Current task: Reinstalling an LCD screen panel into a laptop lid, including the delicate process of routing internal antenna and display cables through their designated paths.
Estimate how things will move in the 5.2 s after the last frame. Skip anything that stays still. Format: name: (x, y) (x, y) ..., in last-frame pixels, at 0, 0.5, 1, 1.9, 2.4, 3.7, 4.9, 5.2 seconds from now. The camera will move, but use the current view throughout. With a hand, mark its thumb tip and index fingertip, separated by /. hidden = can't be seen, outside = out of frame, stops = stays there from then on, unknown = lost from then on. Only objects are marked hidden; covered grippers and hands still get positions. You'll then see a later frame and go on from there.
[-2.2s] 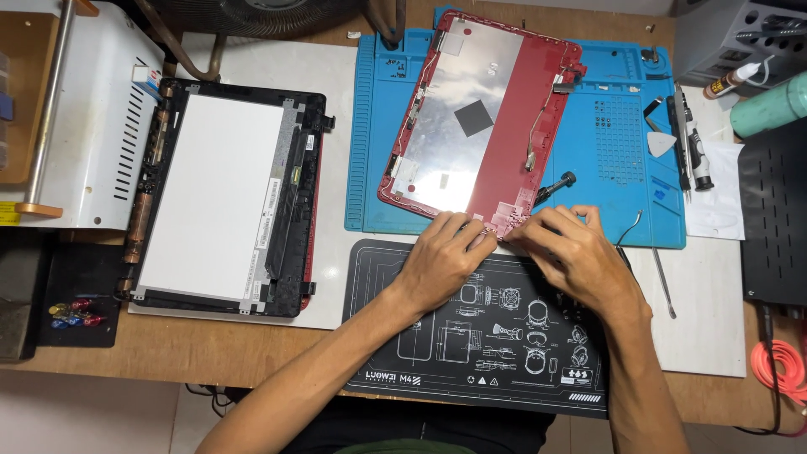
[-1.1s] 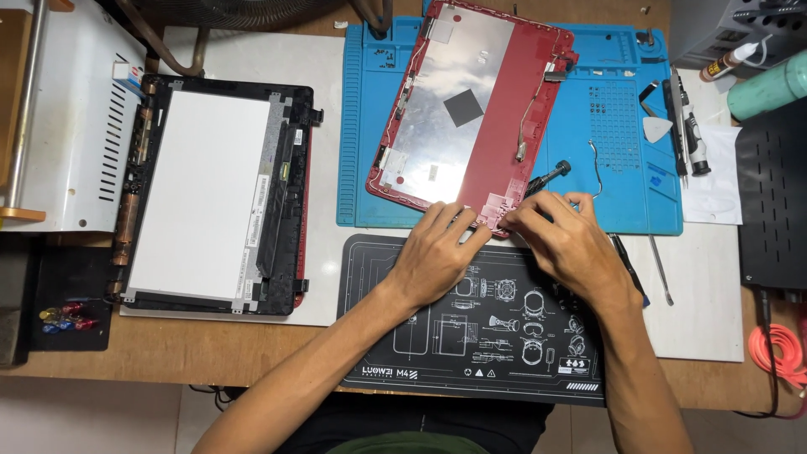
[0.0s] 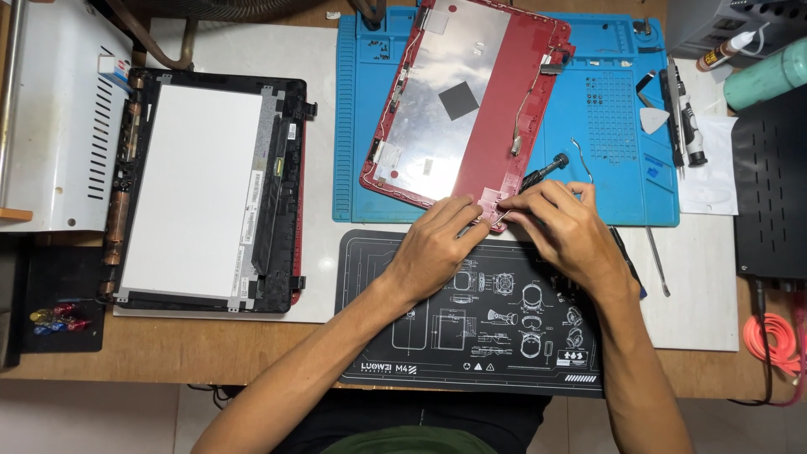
thin antenna cable: (503, 213) (507, 209) (504, 204) (502, 204) (501, 204) (496, 203) (487, 205) (484, 205)
right hand: (507, 213)/(507, 211) (511, 209)/(511, 204) (507, 207)/(514, 205) (505, 209)/(508, 207) (506, 209)/(509, 206) (506, 204)/(501, 202) (490, 207)/(492, 204) (490, 208)/(491, 205)

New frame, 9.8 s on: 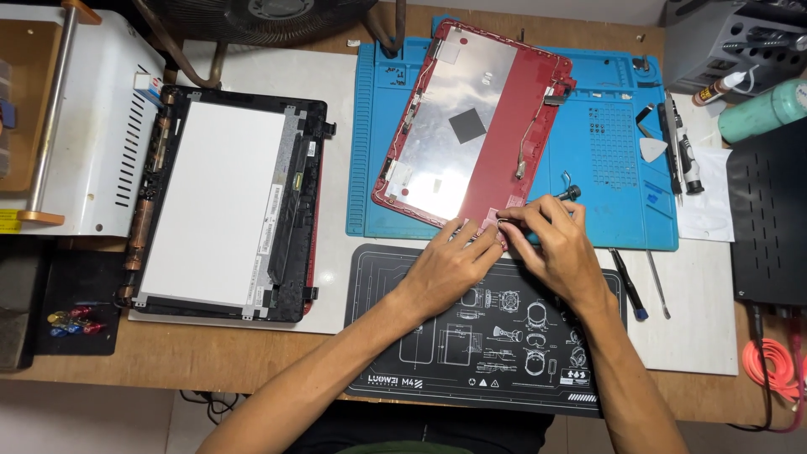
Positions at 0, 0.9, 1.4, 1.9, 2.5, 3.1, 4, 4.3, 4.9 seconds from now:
left hand: (489, 248)/(497, 246) (490, 248)/(500, 244) (490, 248)/(498, 244) (490, 248)/(498, 246) (488, 250)/(498, 246) (488, 248)/(499, 245) (493, 248)/(502, 246) (486, 243)/(493, 245) (485, 243)/(499, 230)
right hand: (504, 225)/(503, 215) (503, 224)/(512, 224) (506, 224)/(515, 224) (507, 226)/(516, 223) (509, 226)/(516, 225) (509, 224)/(515, 224) (509, 222)/(514, 220) stops

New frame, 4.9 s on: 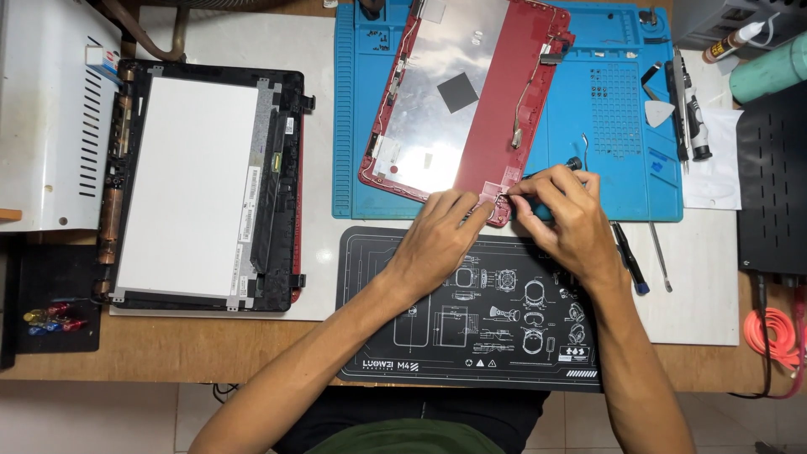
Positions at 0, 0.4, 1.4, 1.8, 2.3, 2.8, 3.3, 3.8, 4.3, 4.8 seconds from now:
thin antenna cable: (507, 195) (505, 193) (507, 193) (507, 195) (519, 196) (520, 194) (521, 193) (525, 185) (528, 184) (541, 184)
left hand: (479, 220)/(493, 206) (477, 222)/(495, 205) (484, 220)/(496, 202) (484, 223)/(500, 193) (485, 223)/(504, 194) (486, 224)/(509, 196) (486, 229)/(514, 196) (487, 233)/(510, 199) (487, 228)/(507, 200) (441, 190)/(442, 164)
right hand: (511, 196)/(514, 193) (510, 197)/(511, 192) (510, 195)/(512, 193) (516, 198)/(513, 195) (525, 197)/(525, 195) (529, 196)/(528, 195) (532, 194)/(529, 194) (537, 185)/(536, 188) (531, 190)/(532, 189) (570, 158)/(571, 142)

